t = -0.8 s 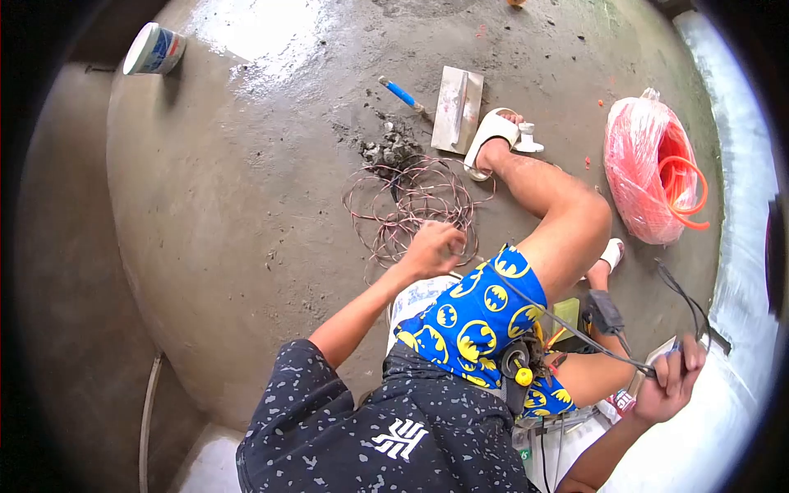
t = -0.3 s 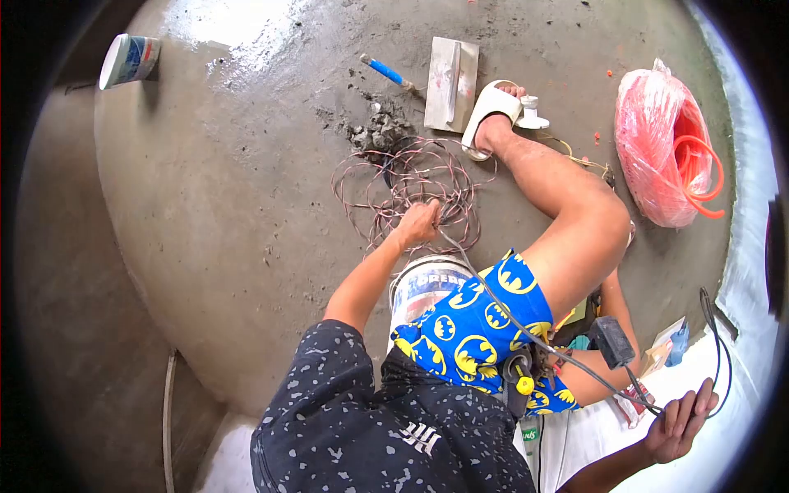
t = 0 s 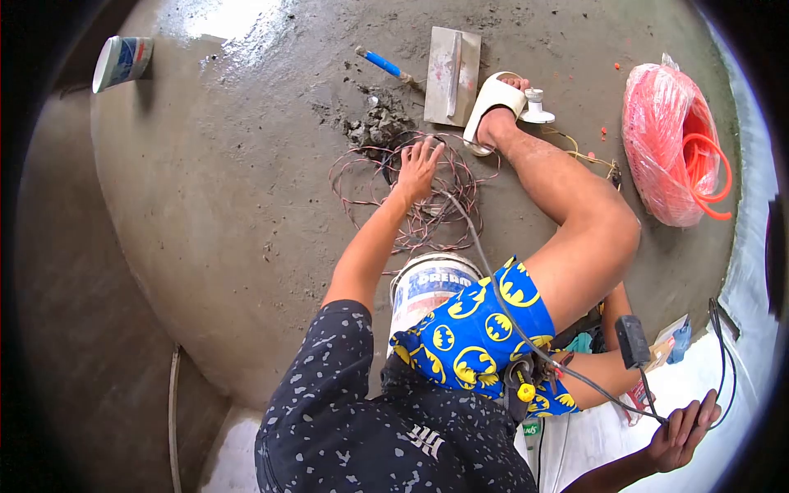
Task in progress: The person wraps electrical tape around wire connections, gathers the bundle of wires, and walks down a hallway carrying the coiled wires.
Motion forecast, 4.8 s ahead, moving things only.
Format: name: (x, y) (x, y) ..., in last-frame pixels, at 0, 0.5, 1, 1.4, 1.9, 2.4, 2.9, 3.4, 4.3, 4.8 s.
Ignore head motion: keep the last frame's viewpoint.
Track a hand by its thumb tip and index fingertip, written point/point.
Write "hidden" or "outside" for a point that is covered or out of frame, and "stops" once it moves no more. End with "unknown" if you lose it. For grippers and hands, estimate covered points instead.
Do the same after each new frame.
bundle of pink and black wires with power adapter: (422, 200) (426, 198) (396, 228) (386, 299) (557, 413) (638, 445) outside hidden hidden hidden
left hand: (428, 189)/(441, 146) (426, 173)/(433, 161) (401, 260)/(400, 247) (439, 340)/(429, 317) outside (495, 281)/(515, 222) (560, 201)/(550, 174) unknown
right hand: (699, 427)/(704, 423) (703, 426)/(704, 420) (694, 443)/(695, 427) (565, 480)/(569, 382) (597, 472)/(611, 427) unknown

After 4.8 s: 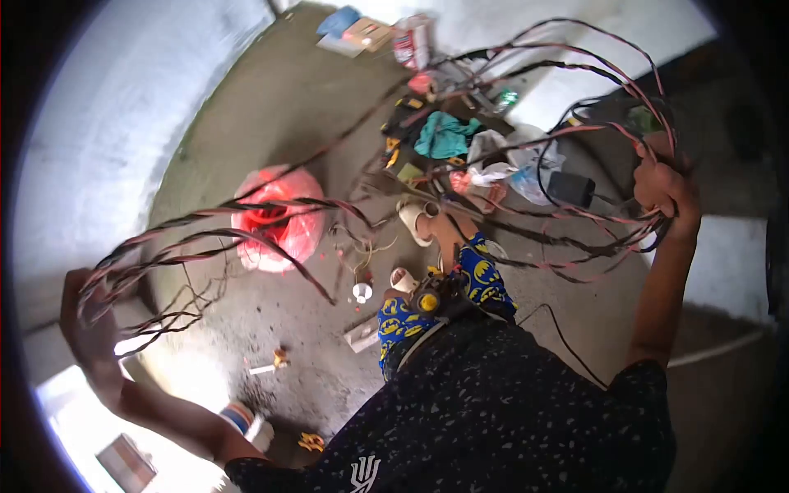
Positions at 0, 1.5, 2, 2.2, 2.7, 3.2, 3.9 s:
bundle of pink and black wires with power adapter: (469, 185) (730, 263) (716, 191) (713, 149) (706, 89) (699, 42) hidden
left hand: (101, 305)/(90, 279) (732, 163)/(737, 167) (700, 117)/(702, 116) (711, 104)/(712, 99) (712, 82)/(713, 81) unknown
right hand: (664, 170)/(635, 145) (717, 338)/(717, 335) (728, 243)/(728, 244) (728, 211)/(727, 208) (717, 92)/(709, 83) unknown

